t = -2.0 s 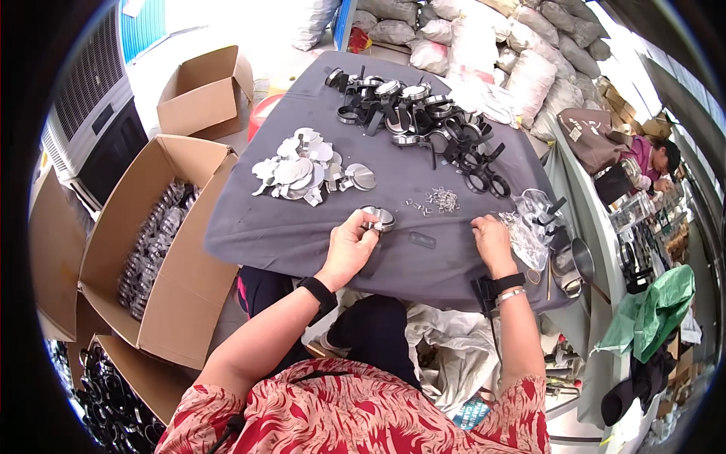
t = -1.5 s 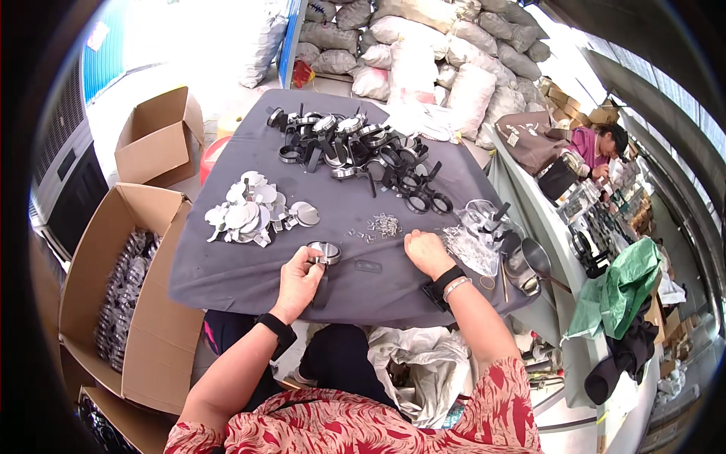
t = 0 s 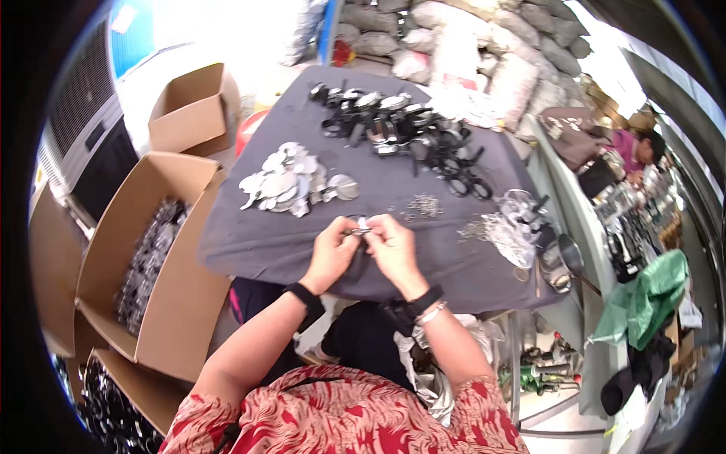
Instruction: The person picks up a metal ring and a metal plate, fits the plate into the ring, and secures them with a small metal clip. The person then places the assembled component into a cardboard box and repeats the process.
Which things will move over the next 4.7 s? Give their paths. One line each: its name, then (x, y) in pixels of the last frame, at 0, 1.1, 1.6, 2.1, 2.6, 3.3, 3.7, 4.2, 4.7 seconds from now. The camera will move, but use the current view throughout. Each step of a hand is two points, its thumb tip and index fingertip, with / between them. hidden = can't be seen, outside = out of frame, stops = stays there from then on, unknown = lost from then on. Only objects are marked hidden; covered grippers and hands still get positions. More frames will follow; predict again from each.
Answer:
black and steel ring with handle and lid: (360, 226) (371, 230) (369, 236) (360, 232) (348, 242) (359, 238) (360, 236) (440, 146) hidden
small flat black strip: (406, 246) (406, 246) (398, 246) (357, 244) hidden hidden hidden (407, 261) hidden
left hand: (354, 237)/(358, 232) (358, 238)/(351, 230) (358, 236)/(355, 236) (356, 234)/(353, 236) (351, 251)/(341, 243) (351, 249)/(338, 238) (352, 242)/(344, 232) (350, 239)/(346, 232) (349, 227)/(353, 223)
right hand: (367, 231)/(366, 224) (400, 227)/(402, 219) (409, 250)/(412, 238) (373, 246)/(372, 238) (356, 240)/(359, 232) (375, 246)/(381, 243) (370, 251)/(368, 217) (436, 137)/(439, 133) (358, 200)/(360, 193)

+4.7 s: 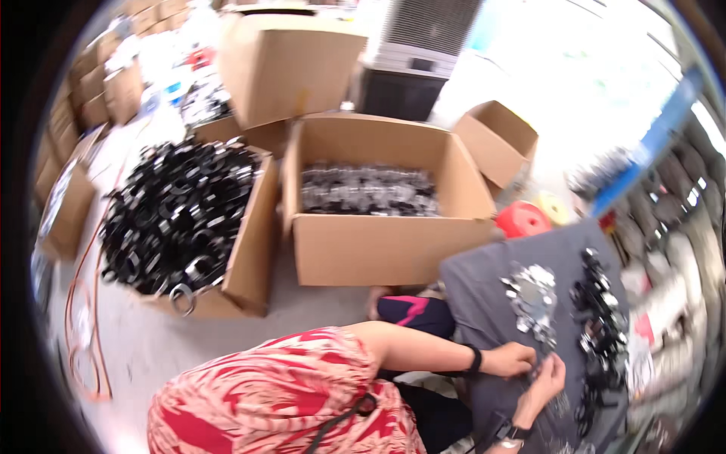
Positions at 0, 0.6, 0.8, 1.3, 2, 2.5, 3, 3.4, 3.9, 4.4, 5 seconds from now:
black and steel ring with handle: hidden hidden hidden hidden (296, 154) (510, 341) (532, 390) (528, 368) (530, 369) hidden hidden
left hand: (527, 365)/(529, 365) (223, 195)/(220, 192) (172, 238)/(167, 233) (171, 255)/(171, 256) (273, 151)/(276, 150) (508, 312)/(508, 312) (509, 396)/(498, 382) (518, 379)/(525, 355) (519, 379)/(531, 361) (521, 383)/(533, 369) (530, 384)/(537, 370)
right hand: (547, 356)/(550, 352) (519, 356)/(520, 355) (517, 357)/(519, 357) (513, 361)/(515, 360) (516, 353)/(518, 351) (512, 351)/(517, 344) (541, 393)/(538, 387) (548, 383)/(554, 377) (548, 350)/(554, 346) (543, 337)/(546, 340) (552, 379)/(554, 379)

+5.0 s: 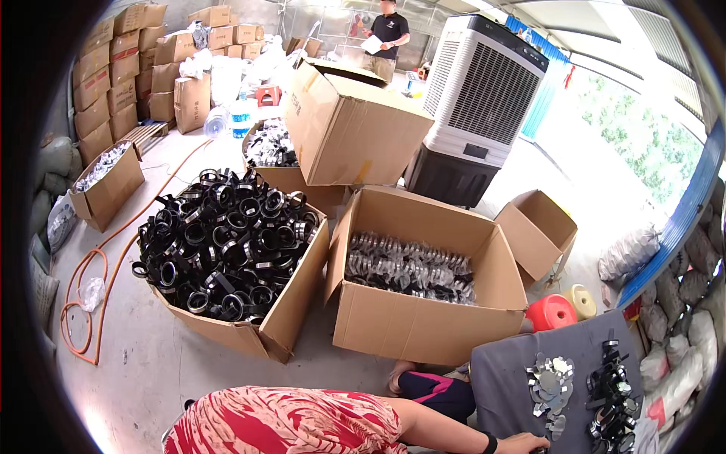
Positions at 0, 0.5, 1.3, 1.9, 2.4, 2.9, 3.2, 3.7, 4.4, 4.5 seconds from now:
round metal plate with tab: hidden (566, 416) (551, 435) (551, 440) (551, 440) (554, 444) stops
left hand: outside/(547, 451) (525, 453)/(552, 422) (532, 453)/(543, 443) (536, 449)/(542, 446) (538, 448)/(544, 444) (529, 449)/(538, 446) stops
right hand: outside (556, 449)/(560, 446) outside/(542, 451) outside outside (539, 451)/(541, 451) (537, 451)/(540, 451) outside outside outside

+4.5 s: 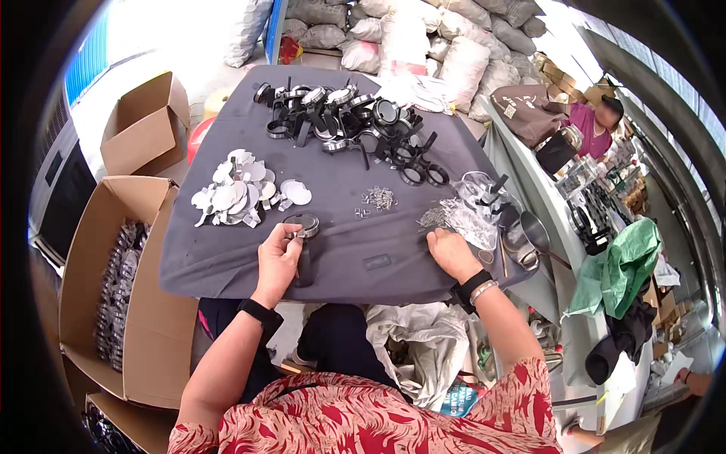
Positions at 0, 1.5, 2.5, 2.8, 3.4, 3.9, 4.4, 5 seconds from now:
black and steel ring with handle: (302, 226) (299, 227) (297, 238) (297, 238) (311, 235) (314, 243) (313, 248) (303, 242)
round metal plate with tab: (302, 221) (298, 224) hidden hidden (299, 245) (291, 251) (292, 254) (297, 248)
small flat black strip: (378, 262) (378, 262) (378, 262) (378, 262) (378, 262) (377, 261) (362, 255) (359, 244)
left hand: (300, 238)/(302, 232) (294, 238)/(296, 231) (289, 237)/(298, 233) (288, 237)/(297, 229) (296, 239)/(296, 234) (301, 241)/(298, 242) (298, 246)/(296, 246) (299, 246)/(300, 247)
right hand: (435, 244)/(436, 242) (308, 230)/(306, 235) (296, 243)/(305, 232) (291, 240)/(303, 230) (349, 229)/(353, 223) (385, 264)/(383, 254) (368, 264)/(364, 251) (311, 251)/(310, 239)

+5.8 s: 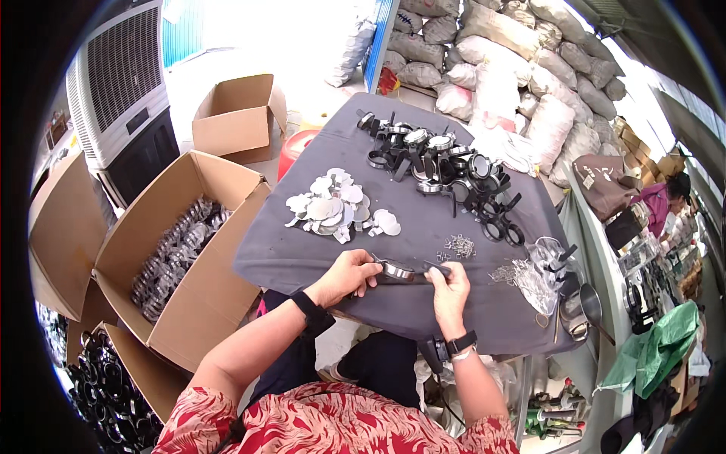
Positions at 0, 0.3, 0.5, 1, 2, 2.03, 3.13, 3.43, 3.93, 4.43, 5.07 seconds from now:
black and steel ring with handle: (396, 271) (457, 148) (461, 151) (461, 151) hidden hidden hidden hidden hidden hidden hidden
round metal plate with tab: (397, 267) (463, 144) (444, 136) (444, 136) hidden hidden hidden hidden hidden hidden hidden
small flat black strip: (437, 270) (439, 280) (440, 285) (432, 286) stops
black and steel ring with shiny lid: hidden hidden hidden hidden hidden hidden (427, 209) (442, 209) (437, 205) (450, 198) (450, 198)
left hand: (379, 266)/(376, 266) (437, 153)/(434, 155) (442, 180)/(429, 174) (347, 279)/(345, 279) (347, 287)/(347, 282) (346, 286)/(346, 281) (349, 282)/(346, 279) (357, 279)/(355, 277) (344, 280)/(343, 279) (340, 275)/(340, 274) (336, 279)/(336, 277)
right hand: (429, 270)/(434, 269) (436, 280)/(442, 282) (435, 281)/(440, 284) (453, 186)/(470, 161) (416, 181)/(423, 158) (416, 182)/(424, 157) (446, 214)/(445, 206) (454, 216)/(449, 209) (437, 211)/(438, 209) (615, 195)/(594, 190) (705, 285)/(689, 287)

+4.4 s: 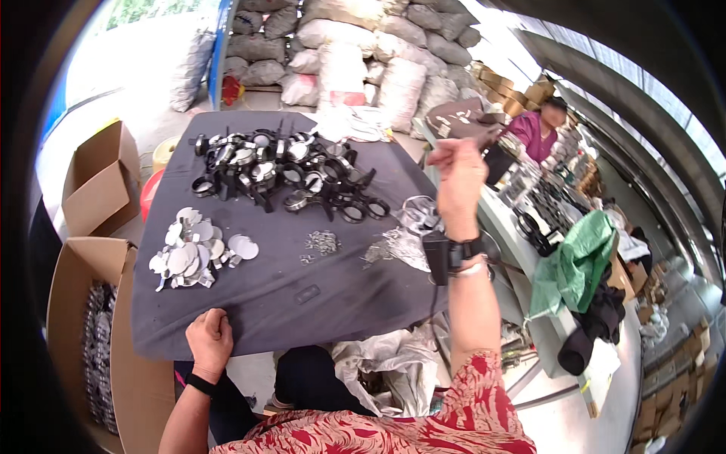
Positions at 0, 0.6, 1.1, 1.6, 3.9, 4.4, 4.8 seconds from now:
left hand: (224, 320)/(224, 319) (223, 324)/(222, 323) (240, 321)/(237, 318) unknown
right hand: (467, 146)/(443, 147) (606, 197)/(586, 204) (591, 169)/(571, 177) (628, 206)/(628, 206) (179, 266)/(164, 249) (215, 305)/(208, 296) (232, 311)/(229, 302)

